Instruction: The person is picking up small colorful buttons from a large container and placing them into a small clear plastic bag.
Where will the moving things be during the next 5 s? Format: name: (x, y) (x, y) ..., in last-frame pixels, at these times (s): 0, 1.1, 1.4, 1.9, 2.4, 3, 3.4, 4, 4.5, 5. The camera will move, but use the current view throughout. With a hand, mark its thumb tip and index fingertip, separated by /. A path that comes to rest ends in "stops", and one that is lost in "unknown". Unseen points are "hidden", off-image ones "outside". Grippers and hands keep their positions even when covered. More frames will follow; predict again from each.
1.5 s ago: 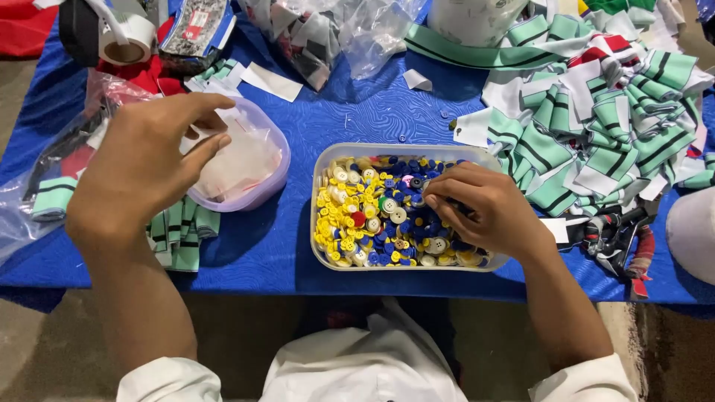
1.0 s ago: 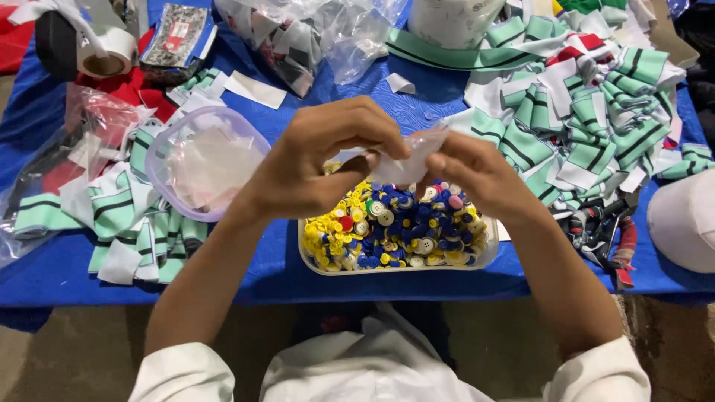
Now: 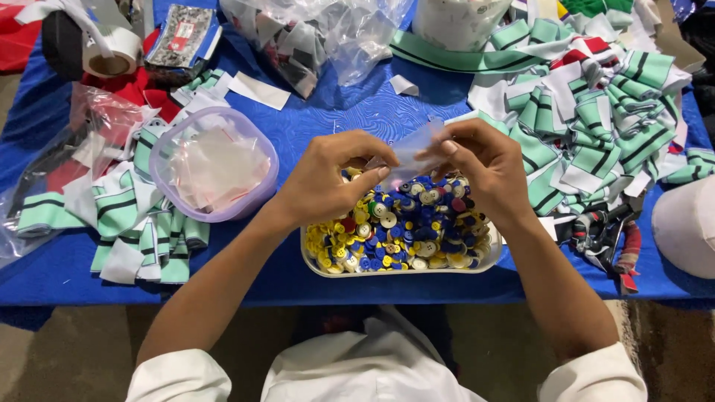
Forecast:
small clear plastic zip bag: (410, 153) (405, 156) (409, 151) (399, 171) (398, 190) (405, 193) (410, 195) (403, 192) (396, 174) (393, 177)
left hand: (379, 171)/(397, 162) (368, 163)/(390, 138) (364, 150)/(385, 136) (419, 219)/(413, 149) (418, 222)/(411, 167) (420, 211)/(412, 170) (419, 206)/(412, 174) (423, 215)/(409, 169) (412, 200)/(399, 152) (410, 197)/(395, 157)
right hand: (444, 143)/(435, 134) (437, 163)/(433, 160) (449, 153)/(447, 156) (419, 182)/(418, 193) (410, 195)/(413, 211) (405, 187)/(432, 195) (403, 183)/(419, 200) (405, 195)/(414, 201) (389, 212)/(398, 204) (408, 182)/(399, 179)

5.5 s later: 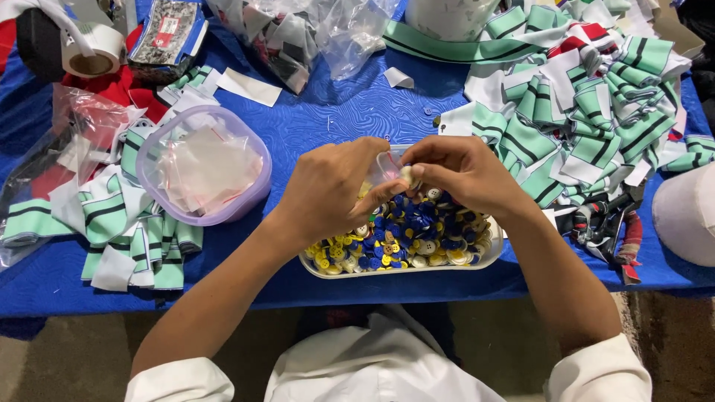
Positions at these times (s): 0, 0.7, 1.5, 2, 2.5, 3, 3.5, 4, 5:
small clear plastic zip bag: (385, 170) (386, 177) (371, 162) (371, 162) (372, 161) (365, 158) (367, 157) (368, 155) (383, 174)
left hand: (405, 187)/(386, 150) (407, 198)/(387, 155) (397, 175)/(370, 150) (396, 175)/(371, 150) (398, 175)/(373, 151) (391, 167)/(367, 147) (392, 167)/(369, 148) (394, 166)/(371, 147) (405, 193)/(386, 161)
right hand: (418, 171)/(399, 165) (407, 168)/(400, 158) (404, 220)/(393, 193) (405, 207)/(373, 187) (423, 184)/(402, 172) (380, 255)/(371, 220) (389, 217)/(370, 195) (402, 192)/(391, 185) (411, 170)/(393, 147)

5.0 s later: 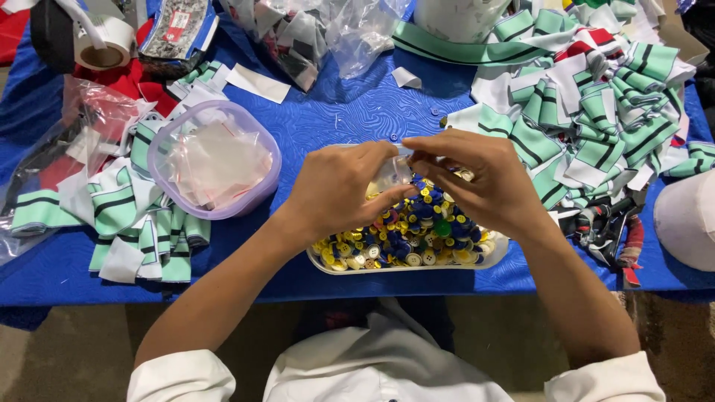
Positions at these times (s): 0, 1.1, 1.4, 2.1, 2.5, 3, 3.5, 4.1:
small clear plastic zip bag: (392, 171) (383, 166) (384, 165) (390, 165) (387, 164) (384, 156) (392, 167) (392, 172)
left hand: (414, 189)/(395, 158) (410, 181)/(389, 153) (410, 181)/(388, 154) (414, 180)/(395, 153) (412, 190)/(393, 150) (403, 168)/(384, 136) (407, 179)/(392, 151) (412, 185)/(398, 153)
right hand: (421, 167)/(404, 144) (240, 253)/(240, 251) (249, 276)/(244, 265) (329, 364)/(336, 363) (440, 231)/(429, 200) (411, 188)/(390, 189) (428, 166)/(414, 165) (417, 182)/(398, 171)

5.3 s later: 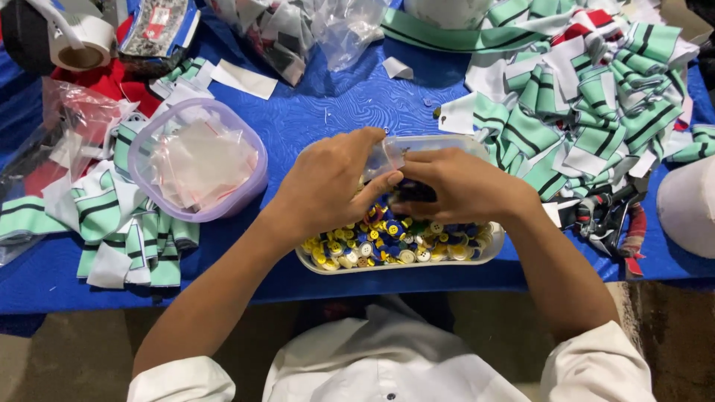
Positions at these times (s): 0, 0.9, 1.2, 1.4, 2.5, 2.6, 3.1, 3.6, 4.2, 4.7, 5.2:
left hand: (401, 176)/(382, 132) (397, 173)/(378, 137) (394, 170)/(373, 133) (394, 167)/(375, 130) (398, 185)/(390, 143) (398, 186)/(388, 145) (403, 186)/(389, 137) (401, 179)/(393, 129) (398, 176)/(389, 129) (391, 169)/(378, 129) (387, 161)/(371, 131)
right hand: (402, 206)/(395, 185) (402, 169)/(391, 163) (404, 166)/(394, 163) (413, 158)/(400, 160) (405, 159)/(396, 155) (410, 149)/(399, 148) (410, 167)/(393, 163) (413, 180)/(397, 179) (416, 168)/(397, 167) (419, 167)/(397, 161) (412, 163)/(400, 146)

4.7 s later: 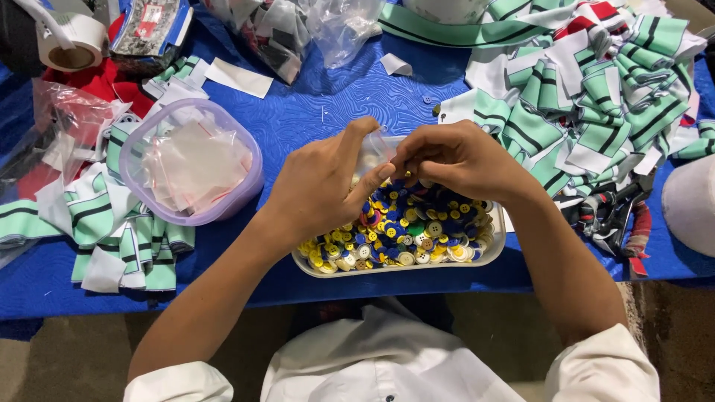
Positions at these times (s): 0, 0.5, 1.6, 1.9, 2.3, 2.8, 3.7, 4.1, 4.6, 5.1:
left hand: (388, 170)/(374, 129) (384, 162)/(367, 131) (394, 181)/(377, 146) (391, 171)/(373, 137) (390, 171)/(372, 136) (390, 170)/(371, 136) (389, 166)/(368, 135) stops
right hand: (417, 167)/(394, 161) (410, 163)/(397, 146) (419, 134)/(410, 129) (399, 187)/(382, 173) (394, 181)/(385, 177) (403, 158)/(391, 156) (424, 164)/(388, 143) (418, 160)/(389, 147) (423, 151)/(395, 138) (428, 148)/(402, 144)

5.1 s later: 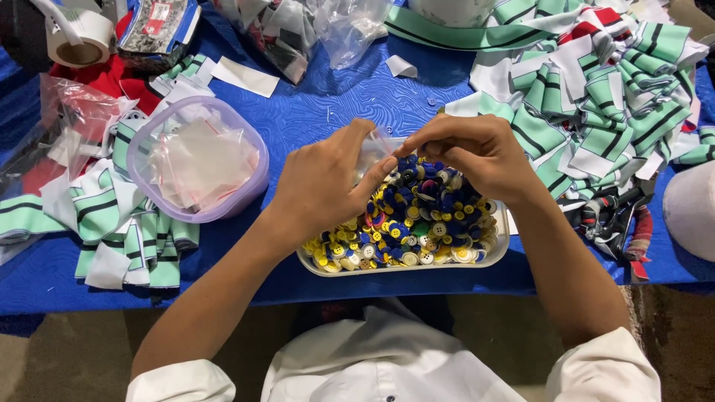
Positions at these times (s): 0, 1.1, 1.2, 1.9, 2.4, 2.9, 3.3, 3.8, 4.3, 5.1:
small clear plastic zip bag: (377, 152) (377, 152) (379, 155) (379, 157) (378, 155) (377, 157) (376, 156) (379, 160) (382, 176) (384, 157)
left hand: (392, 161)/(372, 135) (399, 170)/(382, 130) (398, 173)/(384, 140) (392, 173)/(384, 140) (389, 165)/(379, 141) (388, 170)/(379, 140) (387, 170)/(377, 139) (390, 176)/(384, 147) (399, 188)/(398, 156) (396, 175)/(391, 138)
right hand: (434, 149)/(409, 145) (436, 156)/(421, 147) (425, 197)/(421, 166) (407, 168)/(396, 153) (435, 135)/(406, 128) (427, 159)/(398, 151) (429, 167)/(400, 163) (428, 150)/(410, 151) (414, 166)/(405, 160) (413, 162)/(405, 158)

